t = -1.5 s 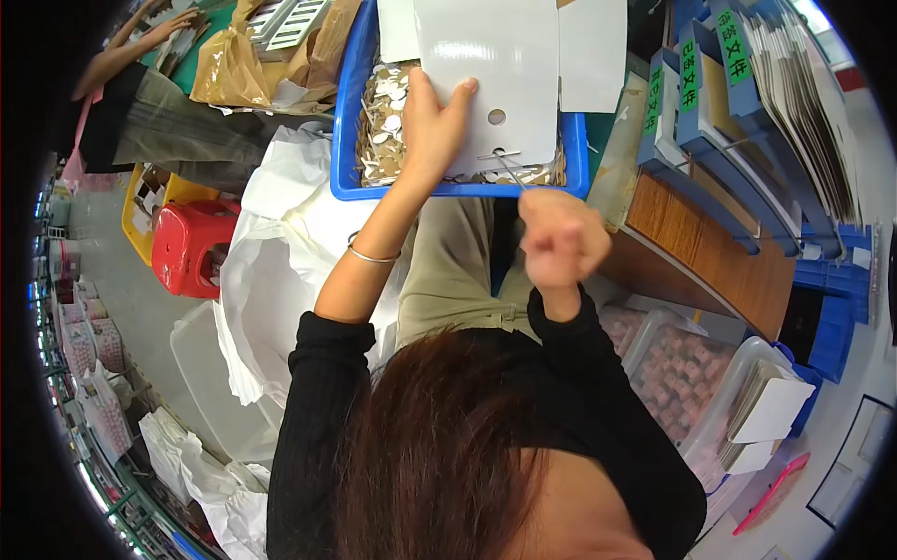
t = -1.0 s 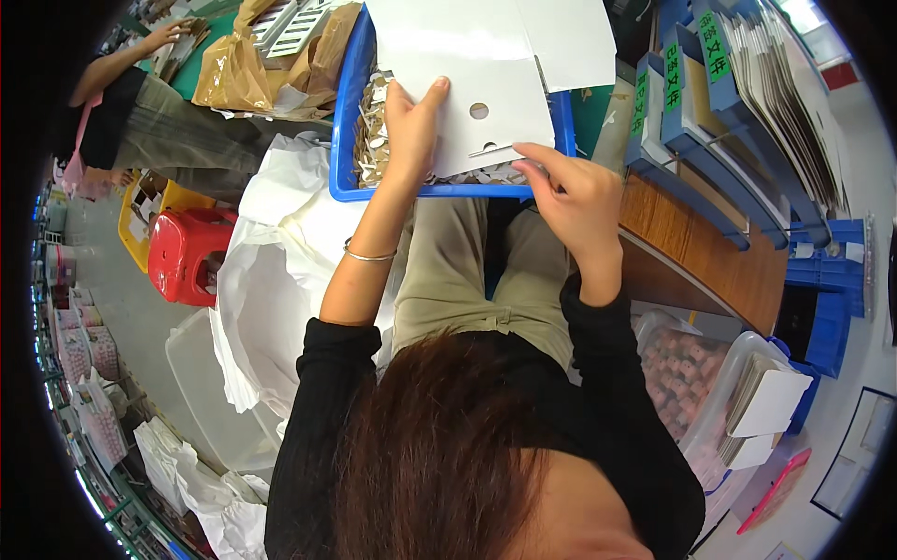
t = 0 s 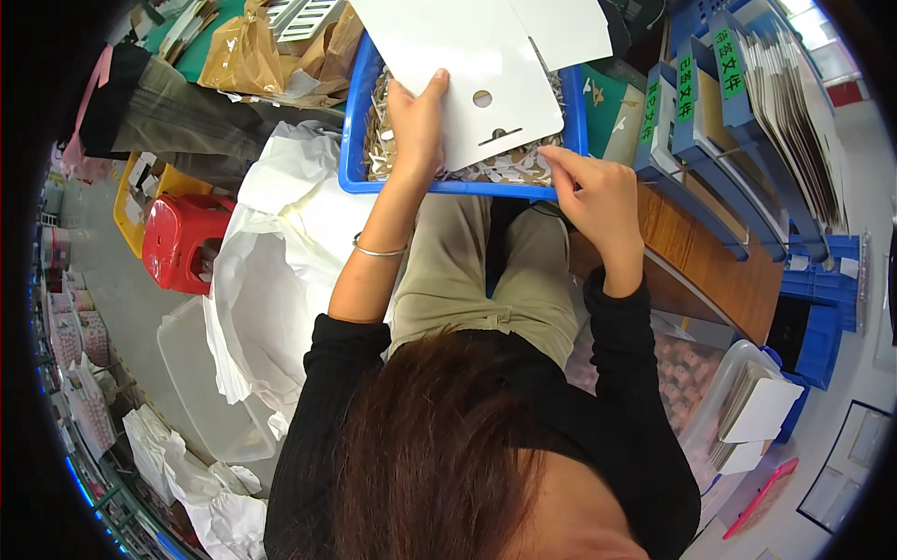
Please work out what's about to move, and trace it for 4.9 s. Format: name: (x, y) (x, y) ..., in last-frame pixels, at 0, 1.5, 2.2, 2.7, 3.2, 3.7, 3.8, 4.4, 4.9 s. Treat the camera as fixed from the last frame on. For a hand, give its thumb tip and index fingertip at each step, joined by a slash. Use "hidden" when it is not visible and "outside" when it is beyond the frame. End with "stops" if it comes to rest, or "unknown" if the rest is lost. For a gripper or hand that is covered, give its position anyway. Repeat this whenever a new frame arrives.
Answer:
blue-handled screwdriver: hidden hidden (607, 189) (611, 184) (609, 186) (609, 186) (608, 186) (626, 169) (643, 153)
white die-cut cardboard sheets: (469, 49) (520, 35) hidden (823, 122) (819, 110) stops
white die-cut cardboard sheets: hidden hidden outside outside outside outside outside outside (552, 61)
left hand: (444, 75)/(431, 79) (474, 81)/(477, 82) unknown
right hand: (560, 165)/(554, 152) (543, 160)/(549, 154) (529, 163)/(535, 141) (529, 159)/(535, 168) (528, 152)/(534, 163) (526, 151)/(532, 162) (526, 150)/(533, 161) (584, 120)/(600, 111) (603, 121)/(631, 123)

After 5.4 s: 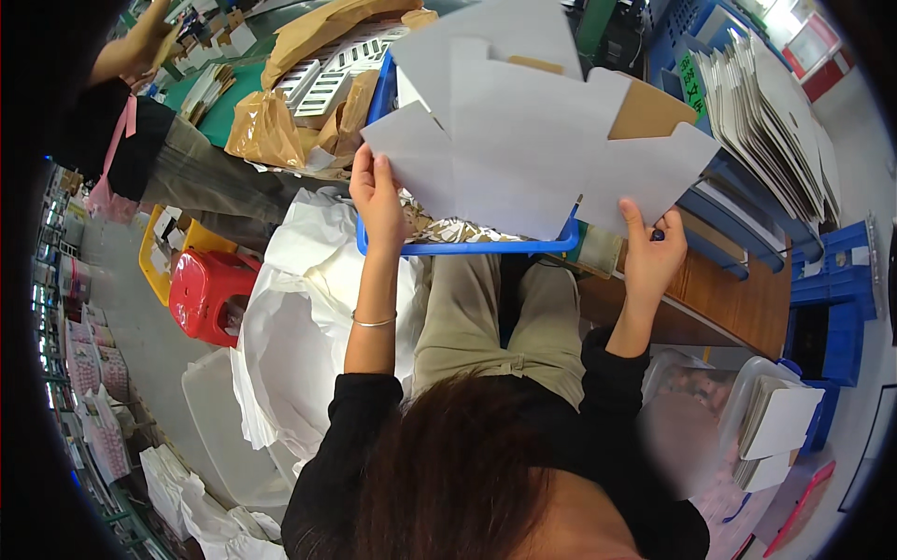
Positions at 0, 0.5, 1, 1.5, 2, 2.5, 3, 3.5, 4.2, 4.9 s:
blue-handled screwdriver: (656, 235) (659, 231) (655, 221) (544, 253) (620, 209) (613, 235) (606, 257) (633, 253) (605, 249) (623, 234)
white die-cut cardboard sheets: (526, 140) (519, 142) (491, 125) (416, 135) (498, 117) (523, 159) (539, 135) (529, 231) (525, 155) (530, 154)
white die-cut cardboard sheets: (474, 39) (474, 39) (474, 39) (474, 39) (474, 39) (474, 39) (447, 55) (462, 54) (456, 61) (456, 61)
left hand: (386, 154)/(391, 142) (363, 198)/(356, 186) (388, 208)/(358, 187) (508, 216)/(490, 184) (330, 153)/(320, 113) (449, 186)/(434, 161) (428, 69)/(408, 73) (419, 74)/(394, 71) (408, 166)/(437, 128) (455, 181)/(446, 146)
right hand: (629, 203)/(644, 206) (641, 201)/(644, 205) (635, 188)/(631, 195) (548, 165)/(551, 176) (605, 162)/(612, 159) (621, 188)/(627, 176) (635, 187)/(634, 192) (596, 243)/(605, 229) (598, 194)/(607, 189) (611, 166)/(625, 157)

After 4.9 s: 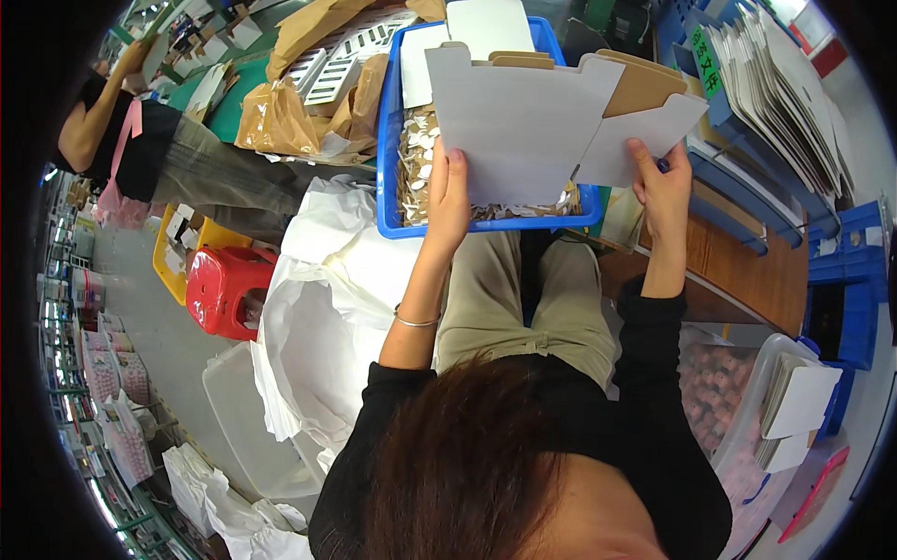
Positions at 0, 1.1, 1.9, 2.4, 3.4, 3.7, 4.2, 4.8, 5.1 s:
blue-handled screwdriver: (645, 207) (645, 198) (548, 193) (550, 198) (579, 238) (600, 282) (595, 293) (648, 293) (647, 290)
white die-cut cardboard sheets: (554, 126) (503, 108) (514, 115) (495, 114) (492, 113) (469, 108) (818, 55) (804, 83) (804, 83)
left hand: (476, 158)/(463, 124) (471, 136)/(458, 127) (472, 139)/(460, 127) (466, 139)/(454, 130) (462, 139)/(448, 130) (441, 140)/(429, 134) outside outside (448, 69)/(410, 70)
right hand: (631, 139)/(644, 131) (738, 216)/(691, 247) (539, 194)/(542, 225) (547, 208)/(550, 198) (589, 240)/(580, 251) (631, 300)/(616, 307) (622, 296)/(604, 310) (685, 304)/(662, 315) (683, 299)/(661, 310)

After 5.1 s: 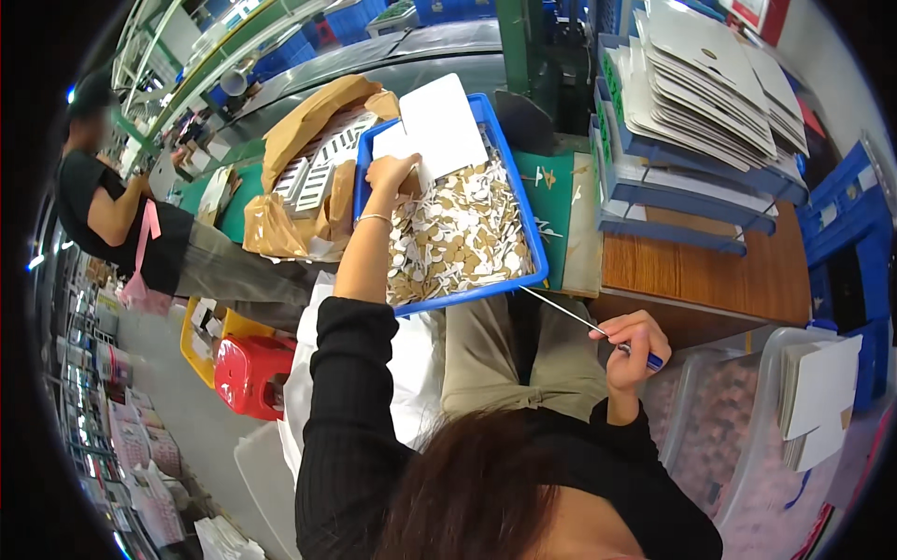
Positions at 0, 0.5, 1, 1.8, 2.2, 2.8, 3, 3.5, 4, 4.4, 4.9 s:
blue-handled screwdriver: (597, 329) (597, 328) (603, 302) (575, 233) (577, 232) (546, 272) (496, 253) (463, 251) (487, 273) (469, 270) (473, 269)
white die-cut cardboard sheets: (428, 133) (430, 122) (425, 124) (458, 175) (462, 197) (451, 183) (447, 185) (452, 191) (449, 190) (453, 191) (377, 179)
left hand: (411, 160)/(381, 166) (384, 135)/(367, 140) (410, 109)/(429, 95) (392, 196)/(379, 171) (417, 224)/(411, 201) (426, 205)/(425, 211) (426, 205)/(421, 212) (433, 207)/(427, 217) (432, 204)/(426, 214) (433, 205)/(428, 217) (354, 203)/(365, 207)
right hand: (637, 328)/(616, 345) (631, 327)/(610, 342) (585, 276)/(583, 251) (563, 202)/(565, 187) (558, 208)/(572, 190) (645, 281)/(594, 303) (578, 258)/(543, 286) (495, 256)/(489, 284) (543, 280)/(524, 310) (504, 271)/(497, 300) (467, 281)/(471, 263)

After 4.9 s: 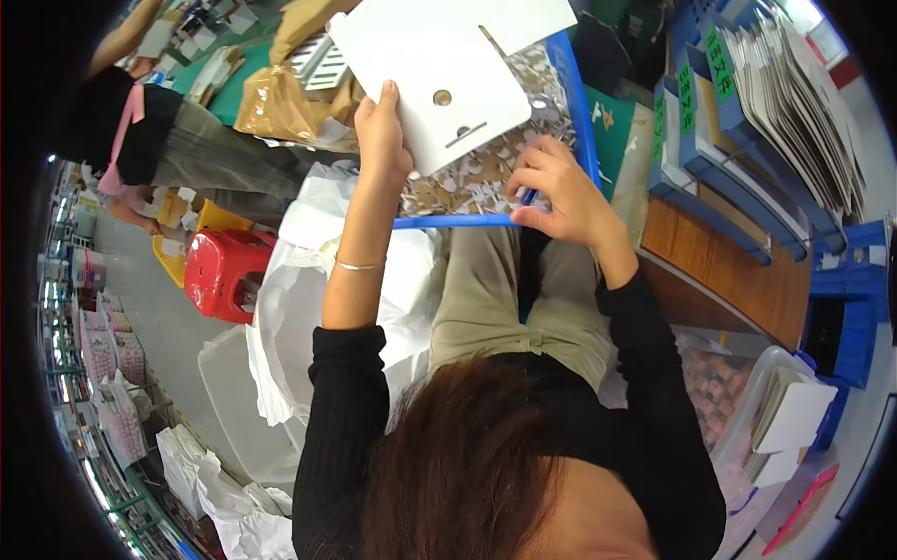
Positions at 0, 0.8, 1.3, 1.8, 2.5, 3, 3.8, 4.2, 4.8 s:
blue-handled screwdriver: (530, 193) (497, 162) (478, 145) stops
white die-cut cardboard sheets: (442, 59) (455, 63) outside (821, 92) (822, 87) (837, 104) hidden (220, 38) (179, 178)
thick stack of punched white cardboard sheets: (793, 116) (793, 116) (793, 116) (793, 116) (796, 111) (798, 120) (780, 37) (261, 109) (194, 199)
left hand: (390, 86)/(400, 93) (405, 117)/(423, 118) outside/(513, 2) (808, 47)/(765, 12) (784, 25)/(734, 31) (766, 1)/(751, 19) unknown
right hand: (519, 205)/(524, 185) (495, 191)/(487, 173) (540, 154)/(546, 151) unknown

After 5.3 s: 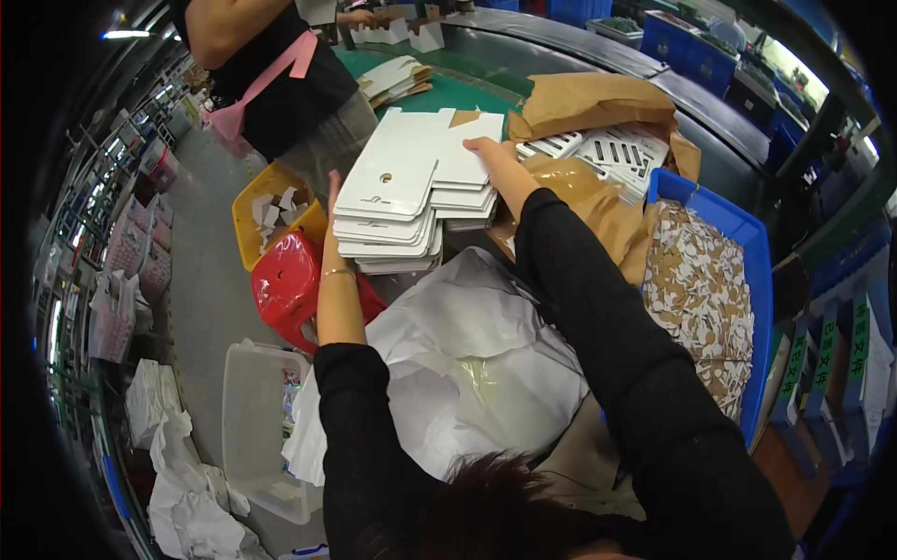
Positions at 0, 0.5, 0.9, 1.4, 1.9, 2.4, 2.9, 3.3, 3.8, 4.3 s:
white die-cut cardboard sheets: (413, 154) (414, 154) (425, 127) (423, 134) (421, 130) (422, 138) (427, 60) hidden hidden hidden
thick stack of punched white cardboard sheets: (413, 189) (416, 185) (425, 159) (424, 161) (422, 157) (423, 161) (432, 89) (540, 135) (540, 135) hidden
left hand: (329, 184)/(366, 180) (351, 249)/(361, 234) (366, 184)/(351, 213) (344, 204)/(356, 195) (343, 196)/(347, 187) (343, 208)/(346, 194) (362, 133)/(372, 124) (398, 296)/(412, 284) (691, 463)/(747, 438) unknown
right hand: (472, 144)/(489, 153) (469, 139)/(488, 152) (458, 144)/(494, 162) (469, 156)/(497, 172) (469, 161)/(499, 152) (479, 161)/(498, 147) (476, 69)/(489, 90) (664, 491)/(639, 435) unknown

